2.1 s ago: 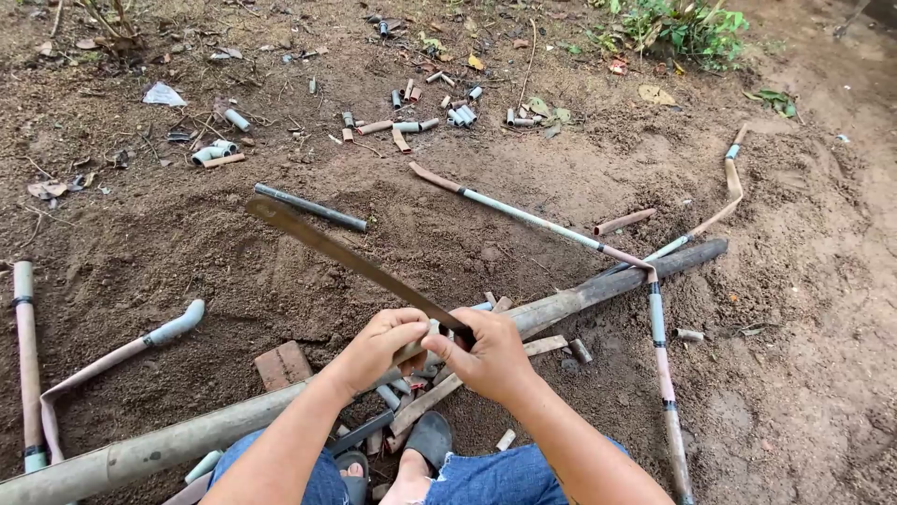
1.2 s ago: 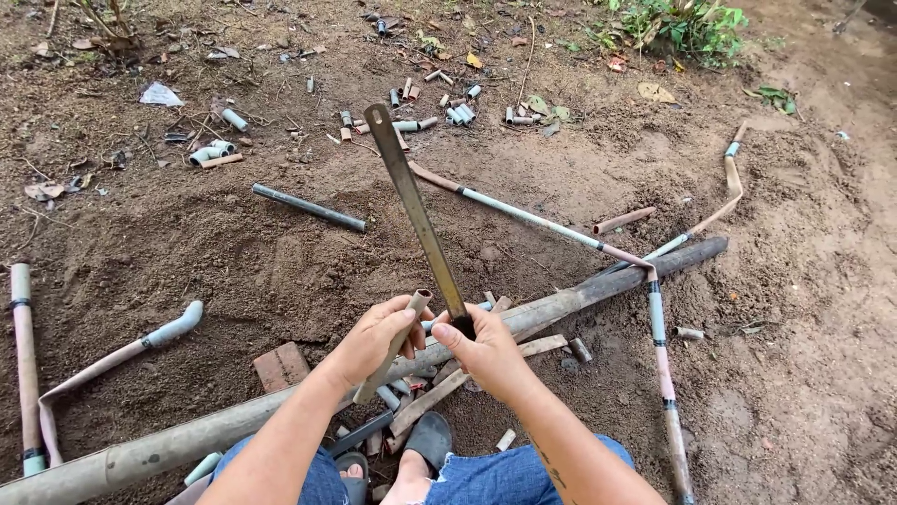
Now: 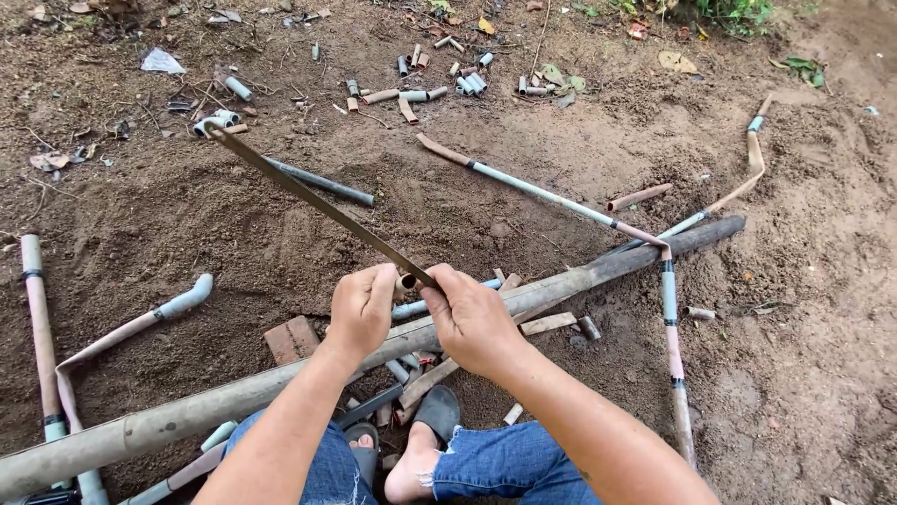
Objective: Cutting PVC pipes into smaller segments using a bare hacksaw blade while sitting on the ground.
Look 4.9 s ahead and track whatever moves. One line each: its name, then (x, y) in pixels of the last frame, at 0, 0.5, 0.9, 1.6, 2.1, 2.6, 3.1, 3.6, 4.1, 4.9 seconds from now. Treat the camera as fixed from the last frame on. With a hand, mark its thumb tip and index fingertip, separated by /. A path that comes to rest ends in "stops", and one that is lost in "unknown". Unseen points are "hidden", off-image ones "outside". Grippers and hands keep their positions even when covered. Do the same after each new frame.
hacksaw blade with black grip: (322, 208) (309, 248) (307, 241) (311, 221) (374, 187) (346, 201) (385, 177) (329, 223) (451, 247) (381, 384)
short round grey PVC pipe: (402, 283) (407, 303) (406, 302) (373, 312) (363, 304) (358, 301) (365, 305) (367, 321) (371, 309) (345, 431)
left hand: (394, 267)/(404, 303) (397, 288)/(395, 320) (400, 280)/(394, 321) (389, 280)/(397, 311) (395, 276)/(394, 305) (397, 280)/(401, 292) (413, 289)/(410, 295) (417, 287)/(399, 311) (358, 242)/(387, 287) (323, 361)/(339, 385)
right hand: (422, 286)/(419, 290) (402, 312)/(433, 309) (407, 313)/(437, 308) (407, 309)/(436, 308) (410, 303)/(424, 320) (412, 302)/(431, 325) (418, 295)/(423, 307) (409, 305)/(439, 322) (453, 339)/(461, 364) (408, 468)/(397, 456)

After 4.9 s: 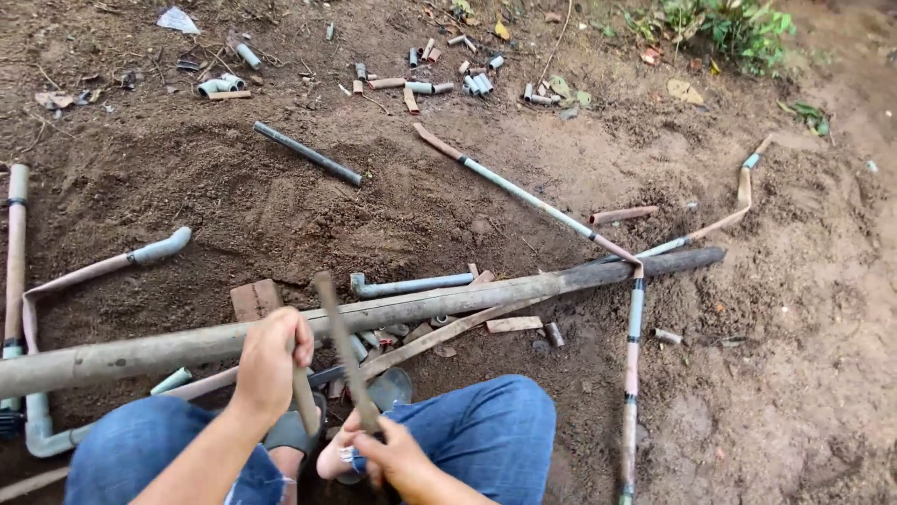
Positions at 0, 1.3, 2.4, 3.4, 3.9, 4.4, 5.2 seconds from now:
hacksaw blade with black grip: (348, 358) (395, 361) (456, 398) (458, 403) (452, 403) (445, 392) (442, 399)
short round grey PVC pipe: (301, 389) (382, 378) (431, 395) (416, 408) (402, 430) (400, 430) (409, 406)
left hand: (292, 321)/(303, 345) (247, 412)/(235, 386) (378, 343)/(363, 351) (379, 351)/(369, 357) (287, 382)/(288, 398) (227, 496)/(252, 492) (244, 379)/(248, 372)
right hand: (360, 441)/(352, 429) (390, 434)/(388, 423) (431, 463)/(432, 454) (435, 468)/(437, 457) (443, 469)/(442, 462) (438, 458)/(439, 442) (413, 454)/(424, 446)

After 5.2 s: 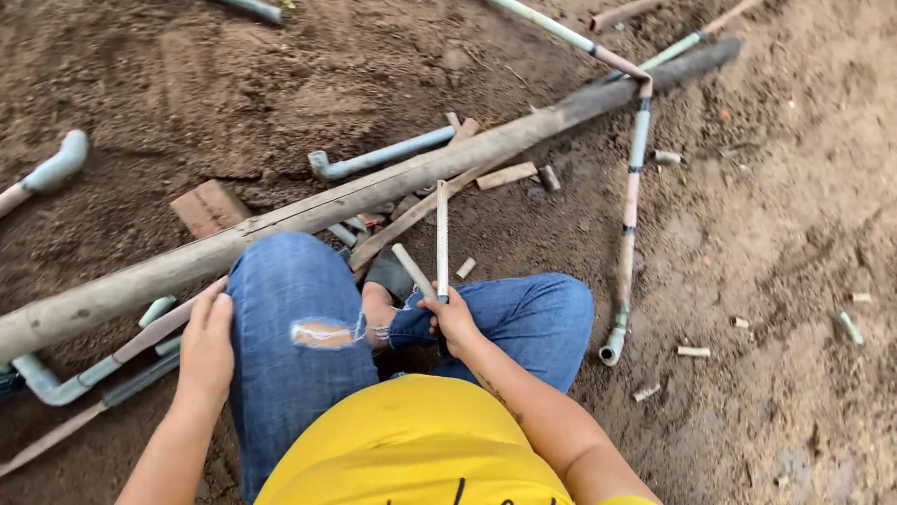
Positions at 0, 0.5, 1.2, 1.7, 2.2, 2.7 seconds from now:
hacksaw blade with black grip: (443, 241) (484, 228) (526, 188) (499, 228) (554, 199) (490, 206)
short round grey PVC pipe: (416, 275) (443, 262) stops
left hand: (224, 285)/(225, 273) (297, 315)/(256, 264) (289, 320)/(250, 275) (291, 318)/(252, 274) (282, 318)/(250, 273) (291, 303)/(242, 249)
right hand: (427, 298)/(435, 286) (471, 263)/(489, 247) (546, 227)/(541, 204) (534, 250)/(527, 236) (566, 235)/(561, 229) (509, 248)/(508, 238)

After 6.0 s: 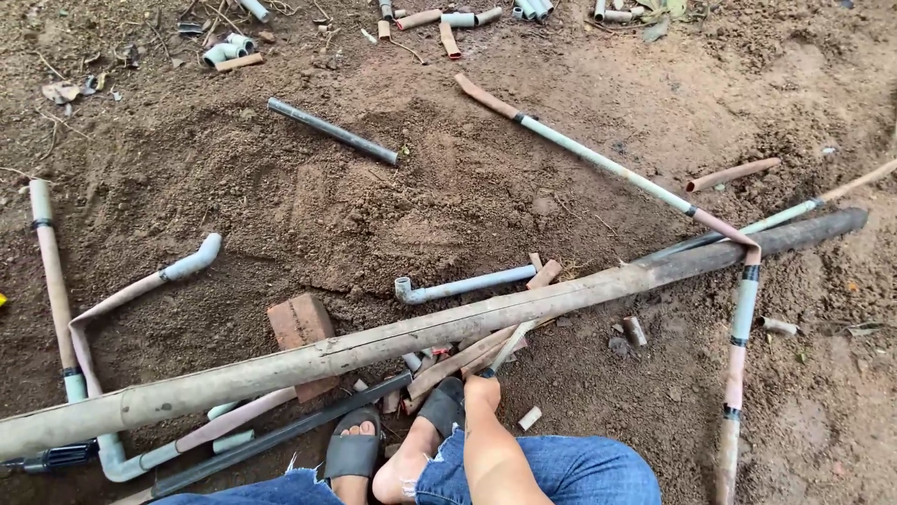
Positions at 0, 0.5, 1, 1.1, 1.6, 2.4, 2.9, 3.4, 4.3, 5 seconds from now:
hacksaw blade with black grip: (510, 346) (503, 347) (503, 351) (505, 350) (570, 363) (582, 278) (528, 303) (478, 297) (490, 323) (470, 319)
flattened tan pipe piece with red inside: (457, 362) (455, 368) (456, 368) (457, 366) (572, 387) outside (490, 308) (484, 308) (481, 301) (463, 295)
right hand: (468, 371)/(487, 380) (464, 361)/(494, 371) (475, 369)/(479, 378) (479, 370)/(477, 378) (541, 382)/(537, 388) (538, 387)/(550, 375) (527, 399)/(527, 370) (498, 402)/(506, 358) (503, 402)/(500, 369) (490, 393)/(485, 364)

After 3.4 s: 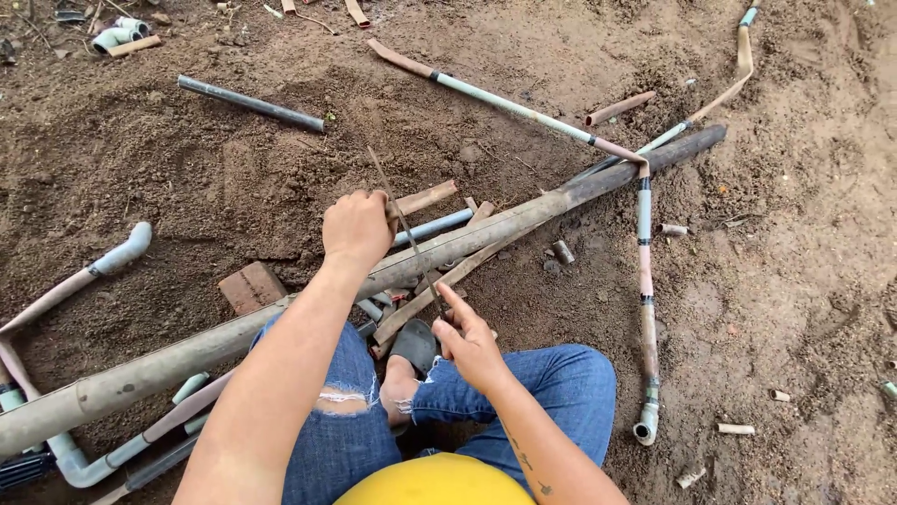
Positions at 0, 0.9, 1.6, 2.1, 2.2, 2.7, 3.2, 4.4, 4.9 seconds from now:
hacksaw blade with black grip: (408, 236) (422, 259) (403, 259) (420, 257) (409, 255) (418, 255) (406, 257) (405, 216) (442, 202)
flattened tan pipe piece with red inside: (409, 203) (388, 197) (371, 201) (417, 217) (384, 200) (412, 216) (369, 186) (419, 200) (420, 198)
left hand: (387, 217)/(380, 207) (382, 214)/(369, 227) (364, 211)/(344, 227) (383, 231)/(374, 239) (369, 220)/(357, 228) (380, 225)/(371, 234) (358, 210)/(343, 223) (392, 210)/(387, 195) (398, 218)/(393, 197)
right hand: (440, 324)/(441, 288) (444, 325)/(438, 299) (432, 320)/(424, 299) (441, 308)/(432, 285) (443, 317)/(433, 296) (440, 308)/(433, 286) (440, 319)/(431, 296) (421, 310)/(436, 280) (452, 294)/(439, 283)

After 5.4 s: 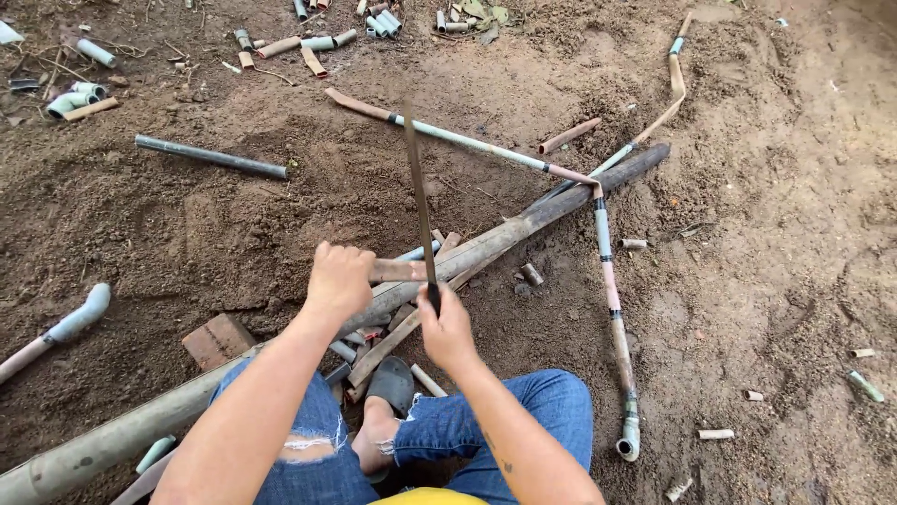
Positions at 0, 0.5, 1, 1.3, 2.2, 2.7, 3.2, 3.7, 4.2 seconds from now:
hacksaw blade with black grip: (422, 210) (361, 235) (340, 242) (343, 238) (432, 225) (436, 218) (472, 177) (470, 165) (470, 150)
flattened tan pipe piece with red inside: (385, 271) (390, 287) (369, 282) (370, 283) (371, 262) (391, 273) (410, 261) (417, 255) (419, 256)
left hand: (363, 275)/(365, 270) (373, 285)/(377, 276) (387, 290)/(381, 291) (392, 290)/(385, 290) (372, 273)/(361, 280) (386, 282)/(372, 283) (405, 281)/(403, 265) (414, 267)/(418, 258) (416, 266)/(422, 262)
right hand: (419, 303)/(419, 295) (404, 306)/(413, 291) (395, 320)/(406, 311) (395, 321)/(405, 315) (433, 293)/(423, 299) (404, 277)/(412, 266) (411, 254)/(417, 250) (413, 247)/(421, 243) (417, 243)/(422, 240)

